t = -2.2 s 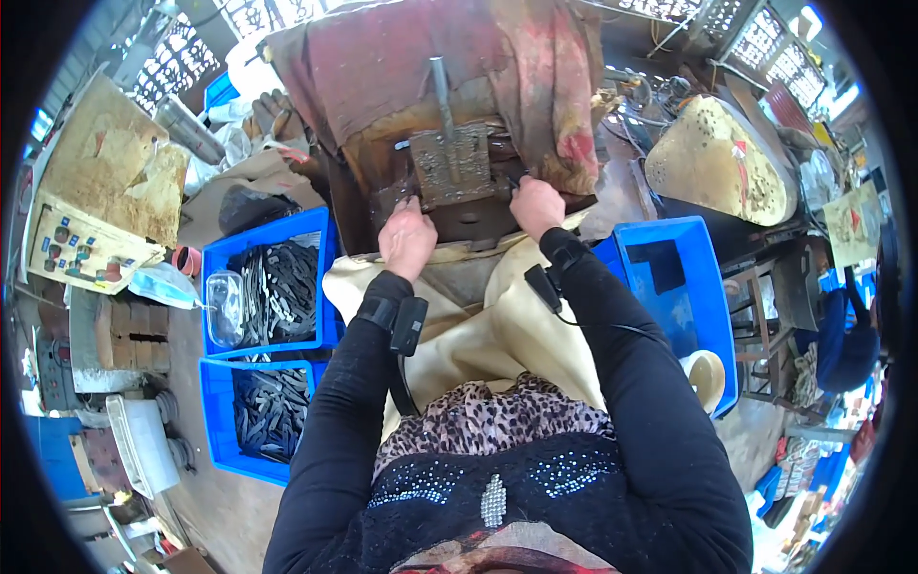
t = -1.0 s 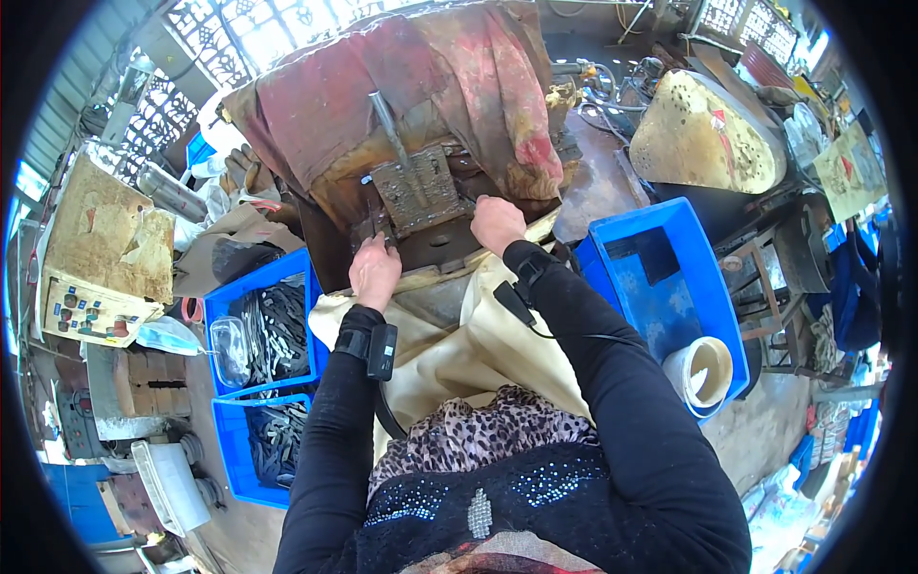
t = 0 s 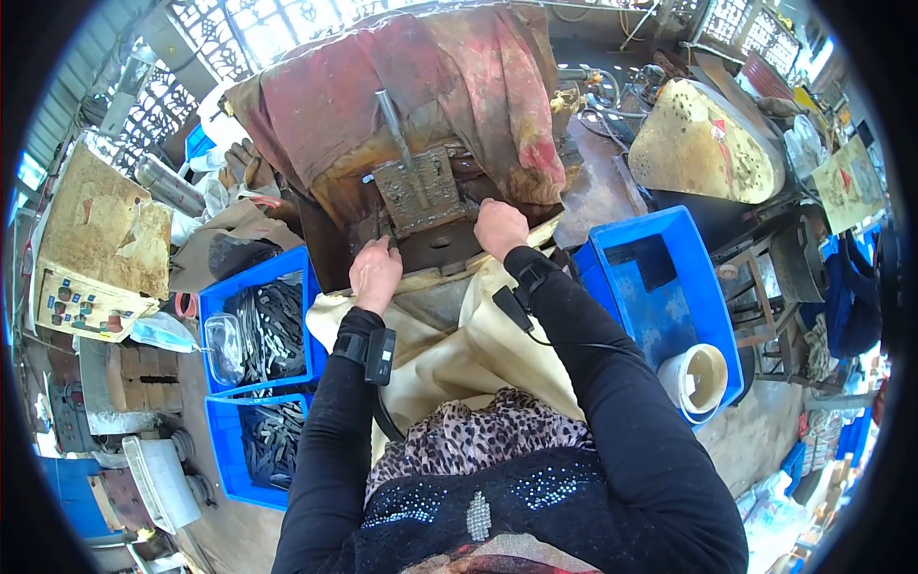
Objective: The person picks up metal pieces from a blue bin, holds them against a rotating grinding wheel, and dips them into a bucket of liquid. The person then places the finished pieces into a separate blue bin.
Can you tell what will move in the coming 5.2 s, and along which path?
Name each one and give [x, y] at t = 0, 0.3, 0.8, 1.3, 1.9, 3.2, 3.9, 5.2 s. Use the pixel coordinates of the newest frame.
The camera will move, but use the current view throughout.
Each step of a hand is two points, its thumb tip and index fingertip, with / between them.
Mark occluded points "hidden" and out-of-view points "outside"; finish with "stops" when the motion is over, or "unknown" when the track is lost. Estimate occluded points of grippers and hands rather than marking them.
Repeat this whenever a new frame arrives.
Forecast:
small bunch of dark metal strips: [473, 205] [476, 206] [464, 149] [381, 74] [383, 77] [382, 78] stops
left hand: [394, 249]/[387, 240] [395, 249]/[390, 241] [398, 247]/[395, 247] [405, 246]/[403, 248] stops
right hand: [487, 218]/[489, 217] [487, 219]/[490, 217] [464, 156]/[478, 157] [370, 87]/[391, 71] [378, 91]/[393, 87] stops

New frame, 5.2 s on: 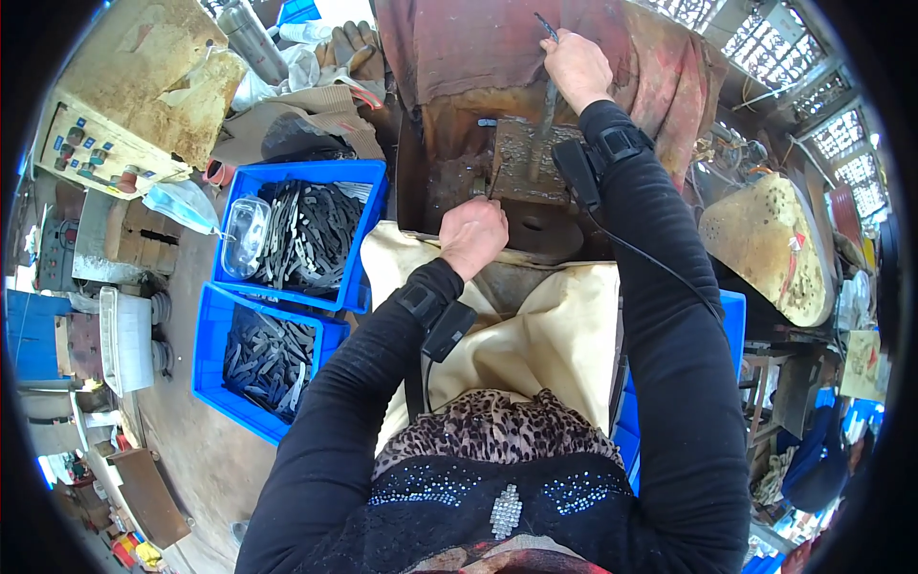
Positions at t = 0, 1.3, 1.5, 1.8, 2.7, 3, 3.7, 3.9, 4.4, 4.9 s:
hinged metal clamp plate with lever handle: [539, 145] [543, 233] stops
small bunch of dark metal strips: [549, 32] [544, 309] [559, 283] [574, 236] [594, 214] [590, 211] [604, 192] [602, 192] [593, 191] [598, 184]
flat dark metal strip: [492, 185] hidden hidden hidden hidden [499, 164] [516, 195] [518, 195] [523, 197] [530, 194]
left hand: [502, 212]/[495, 216] [475, 190]/[474, 194] [480, 193]/[479, 197] [481, 198]/[481, 199] [541, 240]/[548, 221] [475, 192]/[488, 151] [484, 192]/[505, 183] [485, 192]/[510, 184] [482, 193]/[505, 187] [525, 310]/[553, 293]
right hand: [545, 40]/[559, 45] [540, 318]/[547, 302] [548, 307]/[546, 302] [565, 258]/[552, 251] [589, 210]/[585, 198] [588, 211]/[577, 197] [595, 200]/[589, 199] [593, 201]/[587, 202] [587, 201]/[586, 206] [592, 197]/[595, 206]

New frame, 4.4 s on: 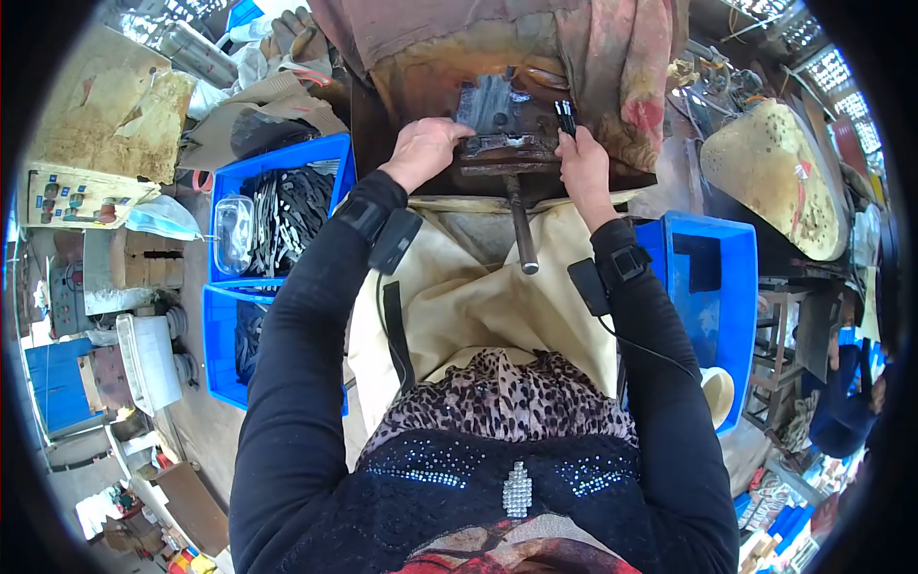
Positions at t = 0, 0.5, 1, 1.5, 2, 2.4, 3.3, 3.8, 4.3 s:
hinged metal clamp plate with lever handle: [511, 177] [513, 172] [512, 165] [508, 103] [501, 93] [503, 91] [489, 84] stops
small bunch of dark metal strips: [567, 123] [570, 115] [584, 116] [584, 117] [582, 118] [580, 122] [590, 124] [620, 200] [617, 208]
left hand: [447, 144]/[470, 134] [504, 257]/[530, 235] [518, 242]/[538, 227] [515, 44]/[503, 23] [504, 13]/[488, 1] [492, 7]/outside [532, 119]/[537, 117] [622, 184]/[624, 191] [612, 200]/[622, 192]
right hand: [561, 135]/[563, 141] [566, 129]/[572, 139] [579, 127]/[580, 135] [578, 129]/[579, 133] [576, 131]/[578, 133] [571, 131]/[573, 136] [580, 133]/[572, 125] [604, 211]/[597, 206] [613, 229]/[622, 198]

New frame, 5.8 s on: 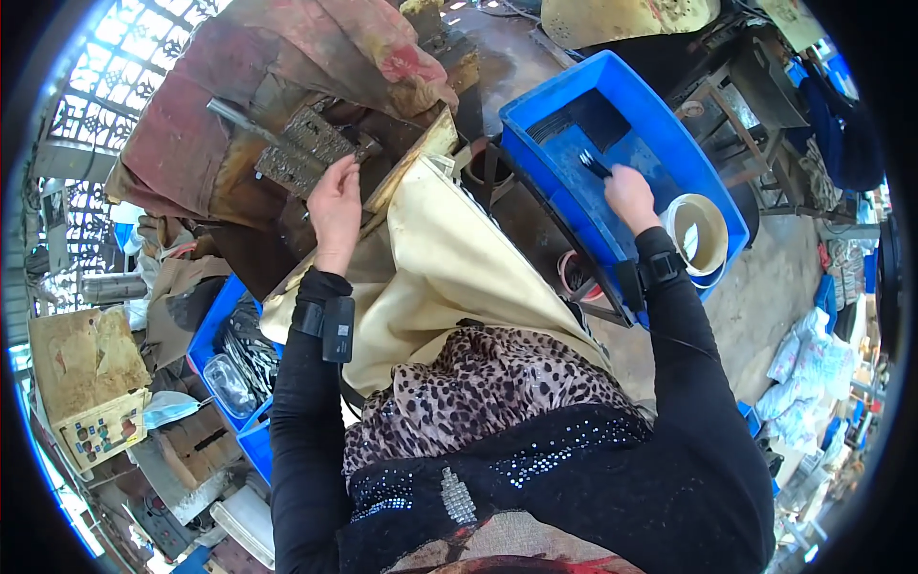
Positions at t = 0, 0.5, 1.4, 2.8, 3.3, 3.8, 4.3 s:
small bunch of dark metal strips: [597, 166] [622, 219] [700, 229] [576, 148] [555, 139] hidden hidden
left hand: [353, 174]/[353, 160] [352, 186]/[344, 174] [348, 189]/[339, 177] [337, 194]/[332, 187] stops
right hand: [608, 180]/[612, 181] [633, 218]/[635, 219] [707, 230]/[705, 236] [578, 146]/[572, 147] [552, 132]/[551, 142] [558, 151]/[565, 160] [548, 119]/[551, 122]

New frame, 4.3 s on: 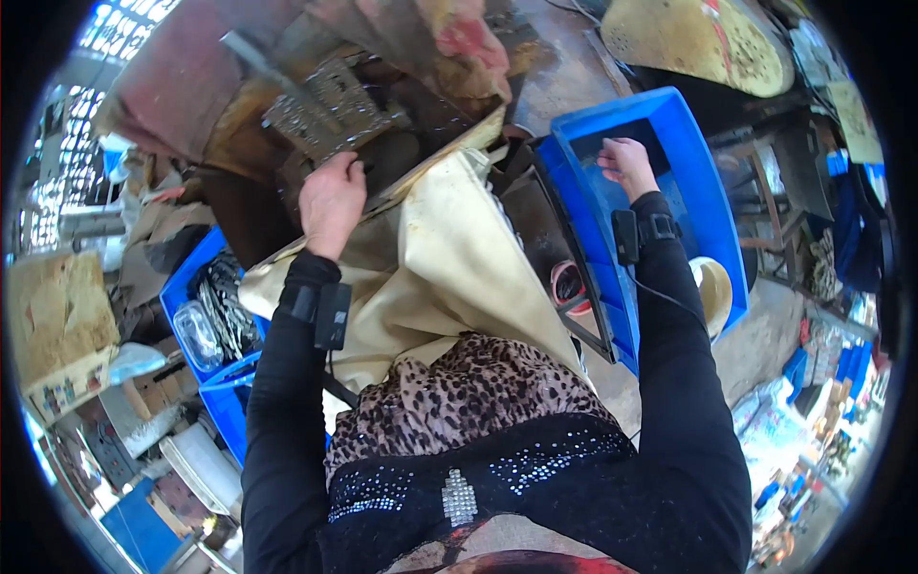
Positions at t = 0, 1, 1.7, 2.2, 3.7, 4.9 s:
hinged metal clamp plate with lever handle: [316, 108] [316, 108] [316, 108] [316, 108] [318, 101] [344, 82]
left hand: [356, 163]/[351, 158] [362, 163]/[358, 160] [364, 162]/[361, 160] [373, 160]/[370, 166] unknown
right hand: [599, 140]/[599, 143] [619, 128]/[608, 140] [619, 70]/[609, 81] [245, 31]/outside [239, 29]/[265, 20] outside

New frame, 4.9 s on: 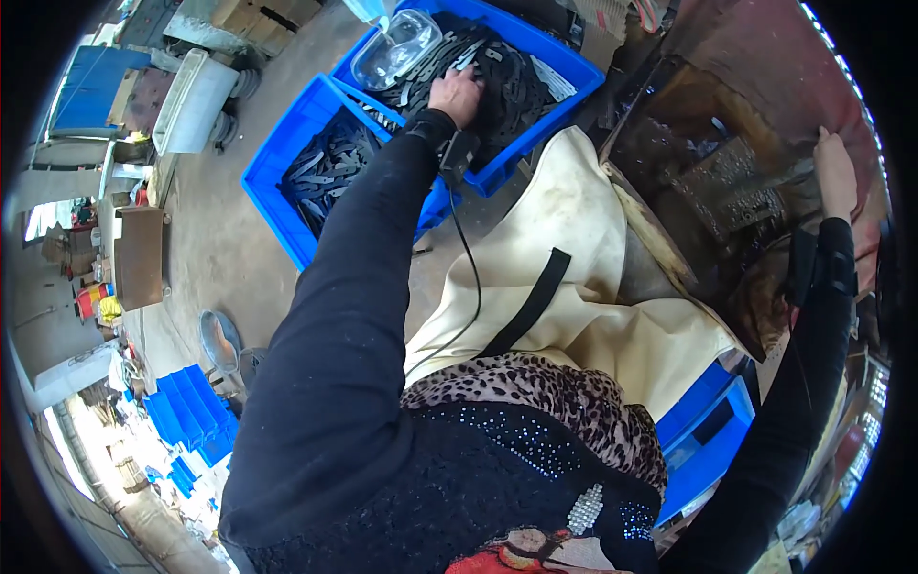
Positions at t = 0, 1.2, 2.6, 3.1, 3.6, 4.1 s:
hinged metal clamp plate with lever handle: [746, 187] [746, 202] [711, 270] stops
flat dark metal strip: hidden hidden [741, 241] [700, 314] [656, 346] [653, 345]
flat dark metal strip: [466, 60] [611, 92] hidden [716, 178] [703, 201] [703, 209]
left hand: [474, 95]/[478, 88] [574, 117]/[598, 121] [718, 243]/[713, 237] [682, 169]/[713, 162] [678, 176]/[699, 189] [679, 181]/[698, 192]
right hand: [819, 126]/[827, 142] [819, 159]/[820, 169] [746, 261]/[740, 255] [695, 326]/[697, 319] [649, 348]/[670, 331] [656, 333]/[671, 330]

